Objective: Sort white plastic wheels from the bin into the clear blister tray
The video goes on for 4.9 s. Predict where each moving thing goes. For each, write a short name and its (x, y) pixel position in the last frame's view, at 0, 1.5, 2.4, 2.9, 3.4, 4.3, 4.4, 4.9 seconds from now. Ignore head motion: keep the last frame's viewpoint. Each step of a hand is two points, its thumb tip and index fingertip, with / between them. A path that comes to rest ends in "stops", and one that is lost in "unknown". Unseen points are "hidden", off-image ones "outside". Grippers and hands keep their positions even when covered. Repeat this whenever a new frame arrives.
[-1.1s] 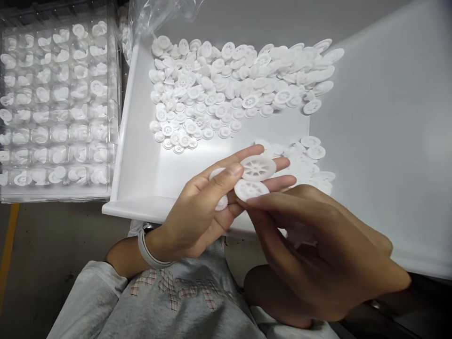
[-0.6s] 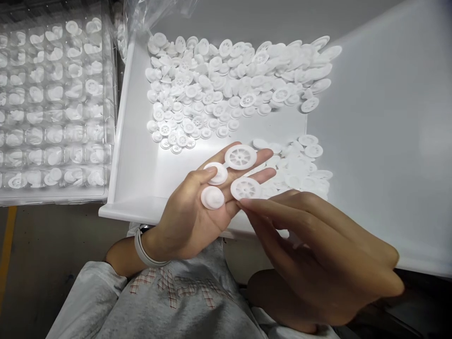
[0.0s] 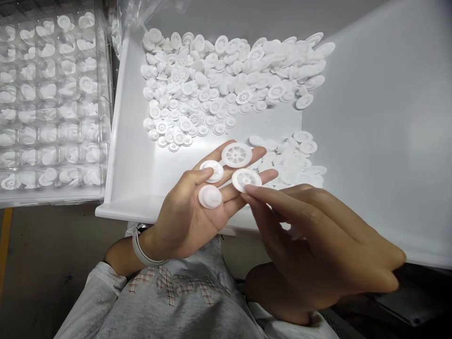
bunch of four white plastic wheels: (227, 176) (226, 170) (218, 172) (224, 186) (229, 177) (228, 172) stops
small stack of white plastic wheels: hidden hidden hidden hidden hidden hidden (392, 222) (310, 220)
left hand: (218, 164)/(239, 141) (213, 163)/(230, 134) (198, 159)/(214, 131) (204, 162)/(246, 140) (213, 160)/(248, 142) (204, 154)/(230, 134) (200, 155)/(228, 134) (193, 156)/(222, 132)
right hand: (255, 194)/(244, 192) (227, 200)/(226, 178) (237, 217)/(222, 204) (232, 195)/(229, 187) (248, 180)/(233, 198) unknown

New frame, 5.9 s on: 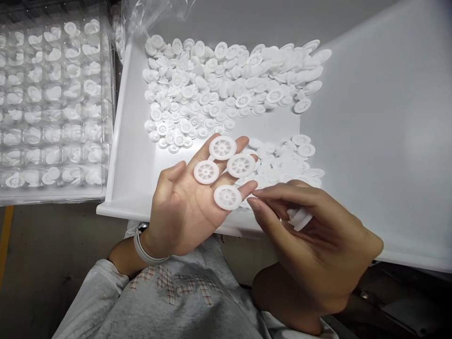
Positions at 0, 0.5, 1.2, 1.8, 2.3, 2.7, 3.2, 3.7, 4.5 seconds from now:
bunch of four white plastic wheels: (225, 170) (221, 169) (218, 168) (216, 170) (213, 172) (212, 181) (209, 184) (206, 192) (195, 195)
small stack of white plastic wheels: (299, 218) (299, 218) (296, 219) (290, 220) (292, 223) (269, 229) (271, 237) (261, 240) (246, 235)
left hand: (191, 155)/(222, 133) (190, 155)/(214, 132) (186, 155)/(212, 131) (182, 157)/(220, 131) (200, 164)/(215, 136) (204, 164)/(211, 155) (199, 158)/(216, 160) (192, 157)/(209, 169) (192, 160)/(189, 193)
right hand: (248, 200)/(256, 197) (247, 200)/(255, 196) (245, 198)/(253, 198) (241, 198)/(249, 199) (240, 201)/(249, 200) (222, 205)/(226, 199) (225, 206)/(225, 203) (219, 209)/(218, 201) (202, 209)/(209, 195)

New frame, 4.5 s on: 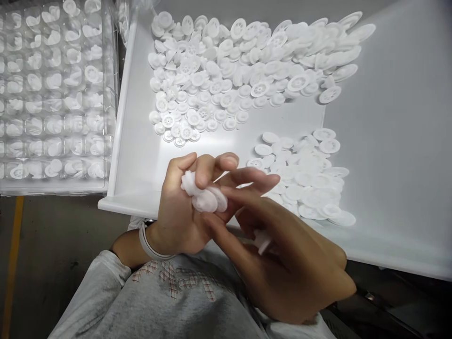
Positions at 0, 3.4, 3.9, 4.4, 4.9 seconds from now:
left hand: (201, 155)/(197, 191) outside outside (202, 139)/(222, 141) (231, 122)/(237, 118)

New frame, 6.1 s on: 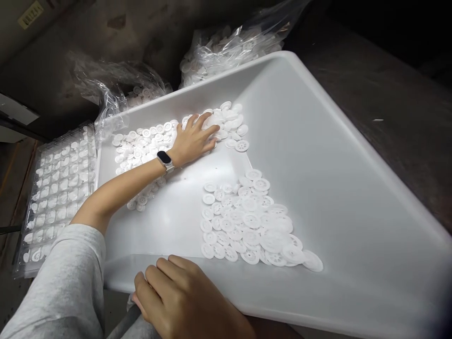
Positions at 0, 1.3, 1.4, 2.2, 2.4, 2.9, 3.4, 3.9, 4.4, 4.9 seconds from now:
small stack of white plastic wheels: hidden hidden hidden hidden hidden hidden hidden hidden (145, 224) (153, 217)
handful of white plastic wheels: hidden hidden hidden hidden (177, 101) (101, 236) (122, 252) (121, 244) (134, 243) (135, 246)
left hand: (214, 140)/(217, 130) (238, 130)/(236, 118) (242, 124)/(239, 113) (221, 122)/(217, 114) (204, 98)/(197, 109) (98, 212)/(91, 227) (111, 235)/(109, 230) (109, 230)/(111, 221) (125, 219)/(129, 208) (132, 220)/(135, 212)
right hand: (141, 287)/(148, 299) (152, 284)/(154, 303) (153, 284)/(154, 303) (141, 280)/(146, 290) (132, 288)/(144, 289) (111, 269)/(115, 240) (111, 258)/(124, 267) (123, 240)/(135, 239) (127, 221)/(137, 221) (135, 221)/(140, 223)

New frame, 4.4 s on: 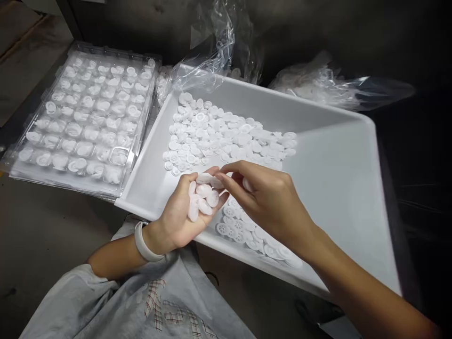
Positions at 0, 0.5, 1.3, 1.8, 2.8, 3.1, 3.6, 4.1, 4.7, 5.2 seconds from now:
small stack of white plastic wheels: (248, 185) (268, 182) (284, 193) (283, 190) (331, 212) (325, 250) (307, 244) (275, 233) hidden hidden
handful of white plastic wheels: (202, 197) (214, 200) (211, 200) (208, 200) (206, 198) (202, 198) stops
white spoked plastic wheel: hidden (236, 186) (237, 186) (236, 184) (275, 200) (290, 238) (270, 220) (238, 192) (232, 183) (229, 183)
left hand: (200, 171)/(216, 163) (215, 176)/(234, 170) (212, 176)/(227, 167) (206, 175)/(220, 166) (205, 172)/(219, 162) (201, 172)/(215, 162) (198, 172)/(215, 161) (203, 172)/(225, 163) (198, 173)/(221, 168) (194, 170)/(222, 162)
right hand: (219, 174)/(218, 179) (229, 177)/(224, 182) (237, 198)/(235, 182) (239, 191)/(234, 178) (266, 212)/(272, 192) (287, 247)/(290, 237) (268, 223)/(244, 215) (241, 208)/(236, 193) (238, 212)/(230, 183) (228, 213)/(213, 193)

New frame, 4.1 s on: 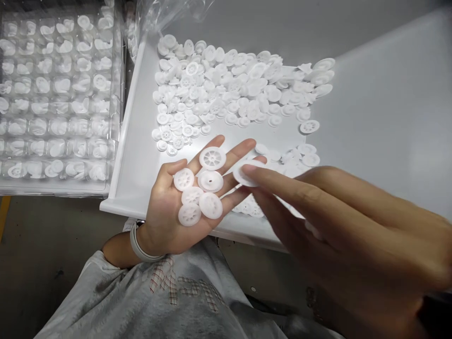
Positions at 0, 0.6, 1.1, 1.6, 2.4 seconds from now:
small stack of white plastic wheels: (314, 231) hidden hidden (265, 215) (309, 206)
white spoked plastic wheel: (249, 172) (240, 161) (235, 161) (235, 161) (230, 160)
left hand: (195, 154)/(227, 133) (189, 155)/(222, 140) (183, 153)/(222, 132) (189, 155)/(221, 133) (183, 154)/(217, 132)
right hand: (256, 193)/(245, 176) (252, 198)/(236, 162) (237, 202)/(213, 179) (223, 192)/(217, 177) (246, 187)/(245, 197)

